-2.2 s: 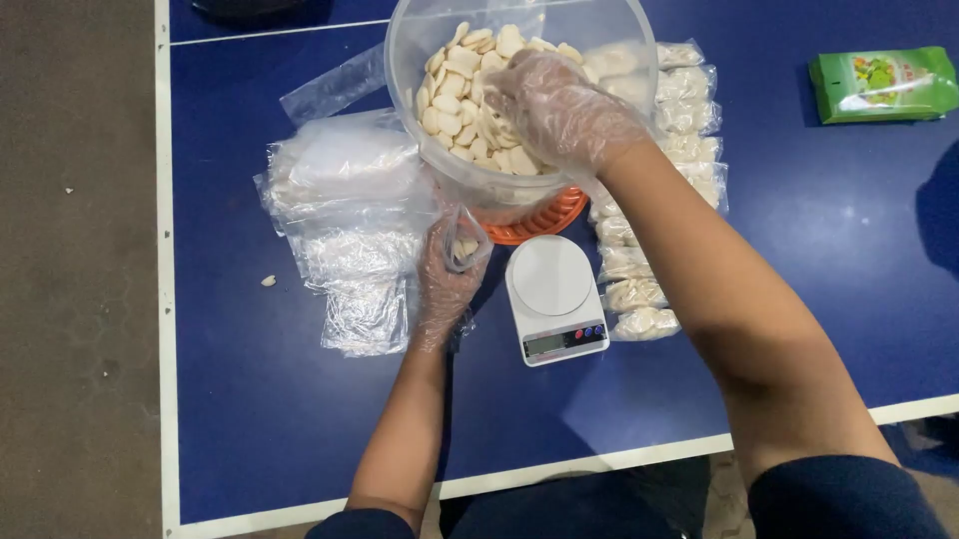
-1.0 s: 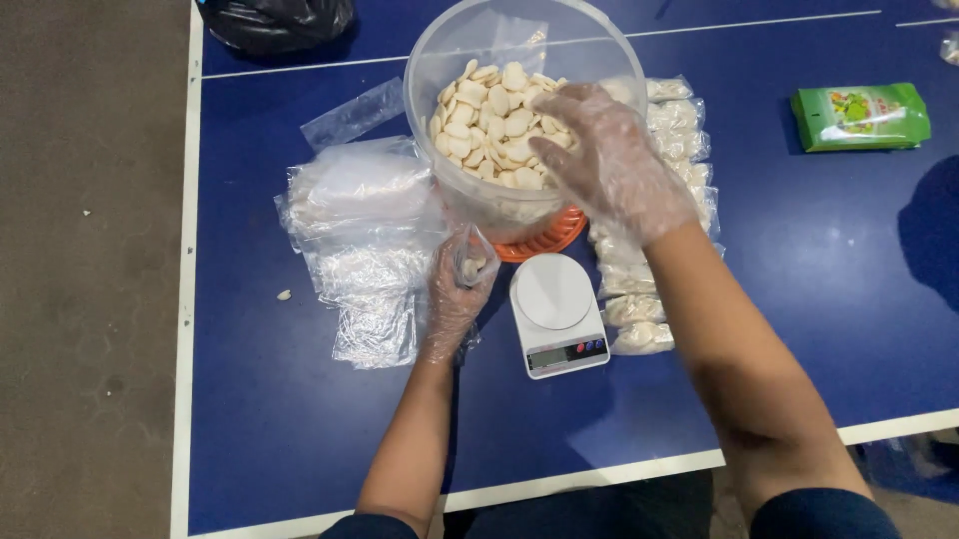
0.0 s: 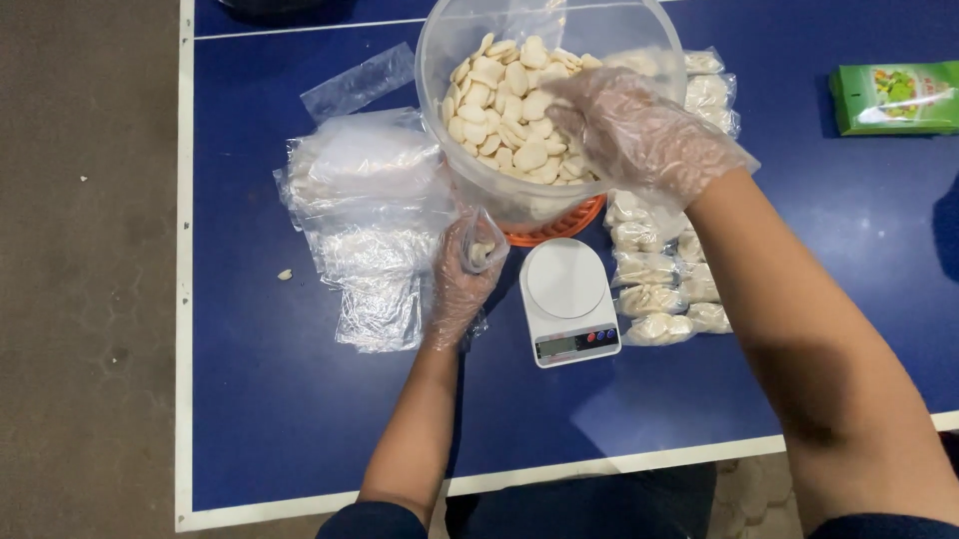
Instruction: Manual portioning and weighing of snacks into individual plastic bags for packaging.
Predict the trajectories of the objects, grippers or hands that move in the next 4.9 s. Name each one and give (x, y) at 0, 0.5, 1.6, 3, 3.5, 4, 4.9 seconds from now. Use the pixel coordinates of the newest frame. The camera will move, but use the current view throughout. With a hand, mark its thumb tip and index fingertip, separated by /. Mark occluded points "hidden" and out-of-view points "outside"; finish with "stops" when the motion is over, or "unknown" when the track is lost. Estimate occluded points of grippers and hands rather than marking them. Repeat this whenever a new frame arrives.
right hand: (551, 112)/(539, 83) (499, 236)/(499, 216) (559, 149)/(568, 156) (523, 230)/(517, 220) (725, 305)/(717, 302) (817, 337)/(772, 347) (556, 109)/(527, 96)

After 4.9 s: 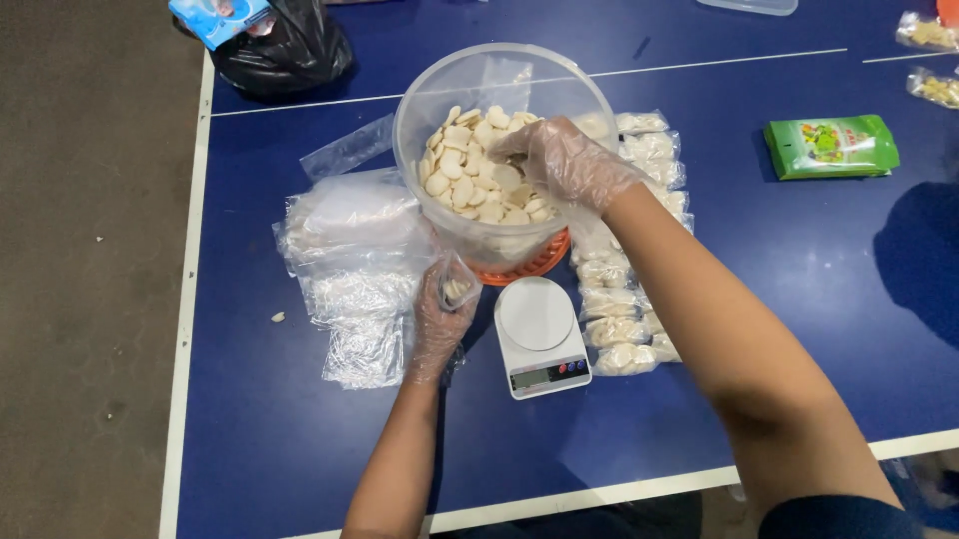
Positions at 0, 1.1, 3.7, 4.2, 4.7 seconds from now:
small clear plastic bag of crackers: (457, 286) (504, 277) (471, 302) stops
left hand: (475, 280)/(446, 255) (523, 294)/(493, 246) (495, 306)/(463, 270) stops
right hand: (515, 165)/(490, 155) (545, 168)/(537, 157) (520, 203)/(528, 154) (515, 207)/(507, 199) (510, 158)/(509, 147)

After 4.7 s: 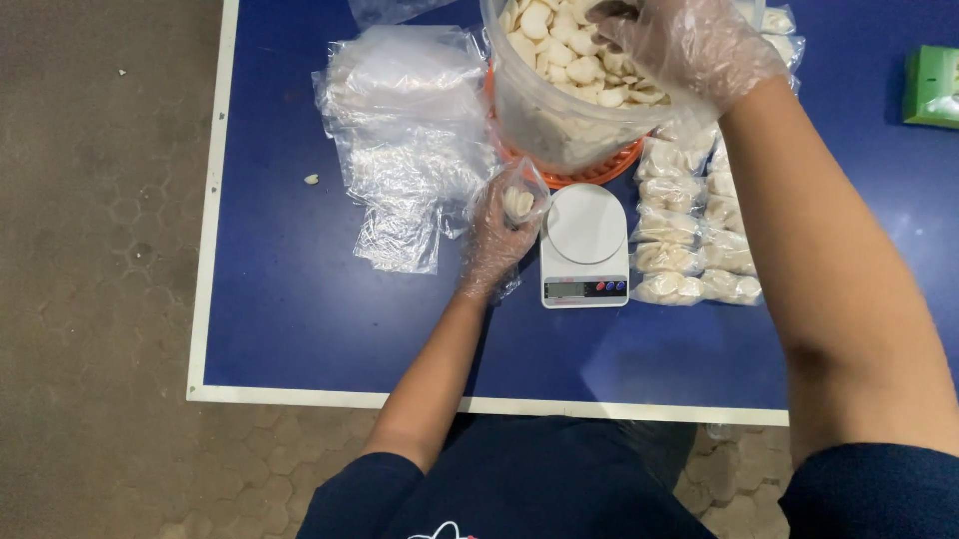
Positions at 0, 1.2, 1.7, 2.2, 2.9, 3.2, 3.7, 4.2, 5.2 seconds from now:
small clear plastic bag of crackers: (520, 198) (521, 194) (521, 196) (521, 197) (521, 202) (524, 210) (594, 214) (638, 291) (673, 298)
left hand: (542, 203)/(519, 161) (541, 207)/(518, 160) (537, 204)/(518, 161) (537, 206)/(520, 163) (549, 208)/(522, 169) (549, 222)/(523, 177) (565, 267)/(558, 197) (630, 319)/(641, 283) (607, 329)/(628, 271)
right hand: (601, 26)/(601, 13) (625, 106)/(541, 82) (573, 55)/(608, 57) unknown

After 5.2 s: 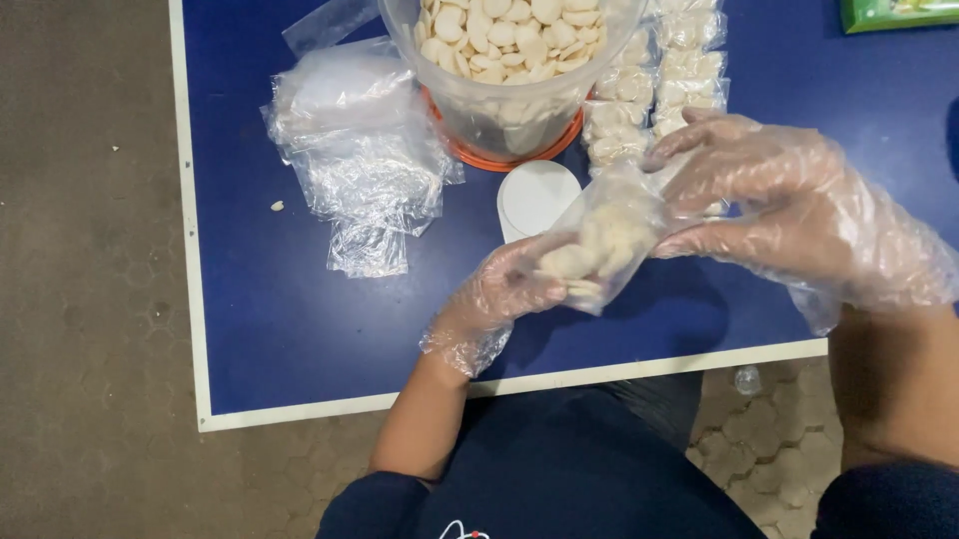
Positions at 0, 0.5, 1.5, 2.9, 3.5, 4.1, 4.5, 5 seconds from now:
small clear plastic bag of crackers: (602, 244) (607, 268) (558, 191) (557, 220) (560, 214) (543, 203) stops
left hand: (554, 288)/(570, 230) (609, 296)/(619, 265) (568, 215)/(575, 179) (545, 219)/(539, 198) (560, 221)/(541, 197) (528, 193)/(474, 151) (421, 207)/(415, 196) (443, 208)/(445, 203)
right hand: (668, 266)/(665, 233) (684, 266)/(670, 222) (667, 194)/(648, 111) (553, 241)/(556, 211) (562, 216)/(579, 214) (829, 211)/(810, 228) (813, 246)/(817, 258) (819, 235)/(811, 259)

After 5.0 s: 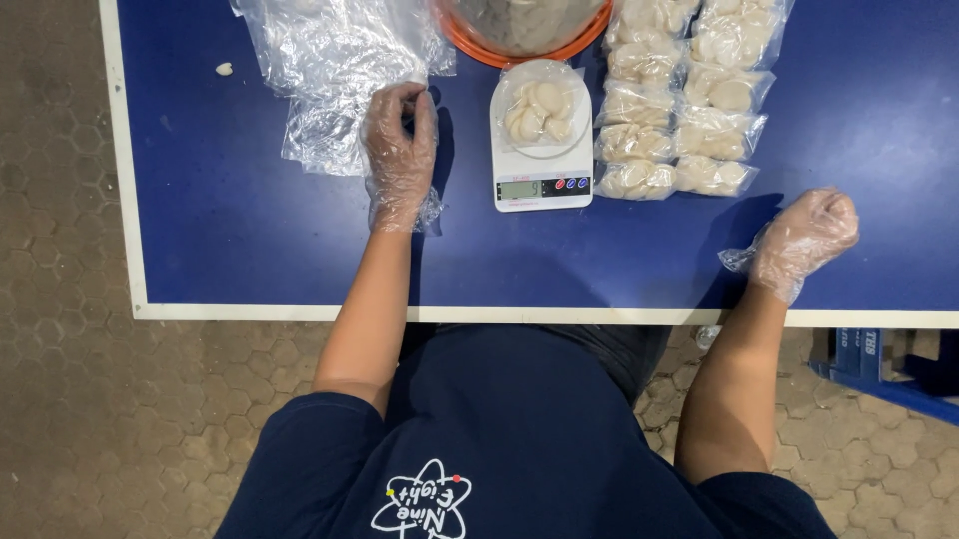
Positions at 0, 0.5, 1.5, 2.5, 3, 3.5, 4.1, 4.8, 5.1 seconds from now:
small clear plastic bag of crackers: (541, 109) (541, 109) (543, 111) (545, 110) (544, 106) (542, 109) (526, 70) (522, 94) (567, 126)
left hand: (421, 95)/(424, 90) (424, 90)/(425, 82) (548, 138)/(554, 84) (552, 139)/(543, 65) (556, 115)/(554, 66) (548, 145)/(564, 85) (567, 91)/(557, 43) (513, 116)/(516, 42) (581, 170)/(614, 114)
right hand: (834, 200)/(819, 224) (832, 195)/(814, 223) (827, 195)/(817, 225) (829, 191)/(820, 222) (830, 190)/(816, 221) (830, 190)/(818, 223) (723, 155)/(720, 158) (609, 39)/(636, 32) (590, 47)/outside

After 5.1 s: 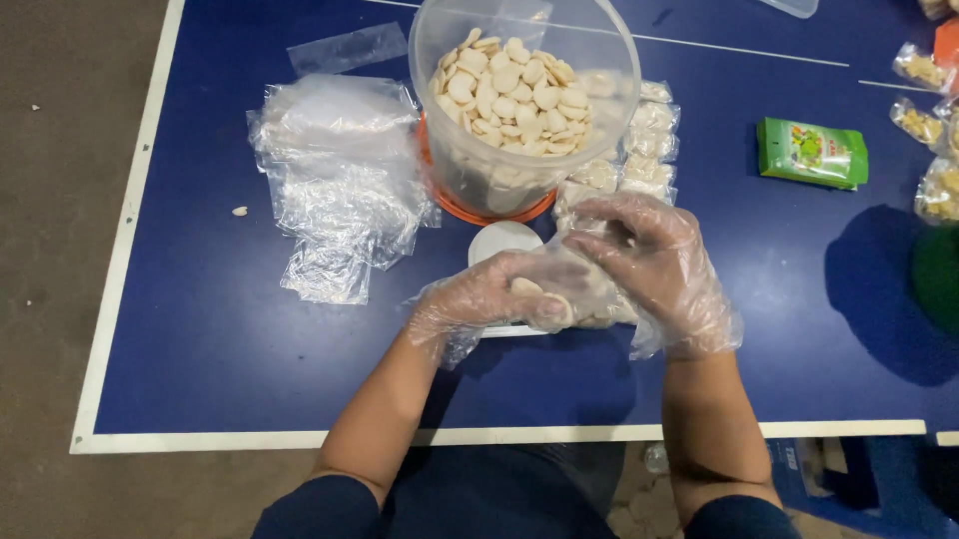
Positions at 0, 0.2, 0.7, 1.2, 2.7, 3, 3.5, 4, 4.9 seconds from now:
small clear plastic bag of crackers: (557, 286) (590, 280) (584, 205) (595, 292) (589, 248) (591, 269) (588, 278) (614, 248) (594, 245)
left hand: (568, 315)/(586, 279) (596, 305)/(610, 292) (604, 225)/(603, 211) (607, 303)/(599, 308) (623, 283)/(614, 234) (593, 265)/(593, 252) (607, 269)/(594, 258) (630, 263)/(617, 242) (586, 241)/(585, 226)
right hand: (571, 240)/(581, 210) (622, 211)/(633, 182) (586, 227)/(591, 208) (635, 252)/(632, 238) (586, 265)/(606, 245) (571, 308)/(589, 260) (557, 307)/(582, 267) (594, 261)/(599, 256) (591, 255)/(610, 216)

